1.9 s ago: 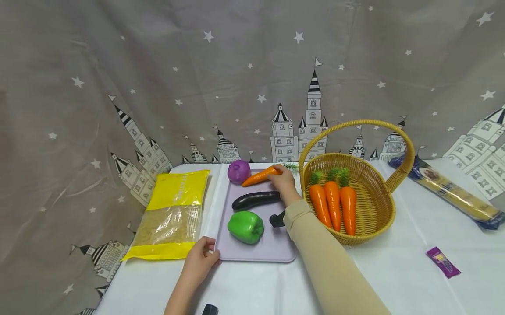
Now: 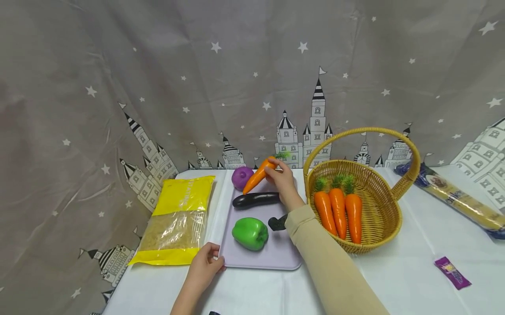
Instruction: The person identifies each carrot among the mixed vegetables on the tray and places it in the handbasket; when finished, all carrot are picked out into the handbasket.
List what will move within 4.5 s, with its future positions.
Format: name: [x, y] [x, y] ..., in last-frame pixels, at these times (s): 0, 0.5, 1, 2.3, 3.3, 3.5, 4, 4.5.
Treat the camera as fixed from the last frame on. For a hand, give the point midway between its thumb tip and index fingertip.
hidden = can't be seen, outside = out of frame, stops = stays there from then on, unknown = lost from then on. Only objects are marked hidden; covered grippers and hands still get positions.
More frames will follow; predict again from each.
orange carrot with green top: [260, 174] [254, 162] [261, 166] [356, 201] [370, 211] [367, 214] stops
right hand: [257, 164] [249, 151] [256, 153] [351, 190] [355, 198] [352, 198] stops

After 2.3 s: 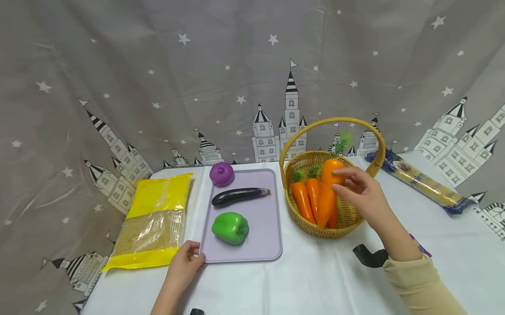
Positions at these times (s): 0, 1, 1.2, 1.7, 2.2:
orange carrot with green top: [328, 190] [343, 199] [341, 202] stops
right hand: [323, 179] [330, 188] [327, 188] stops

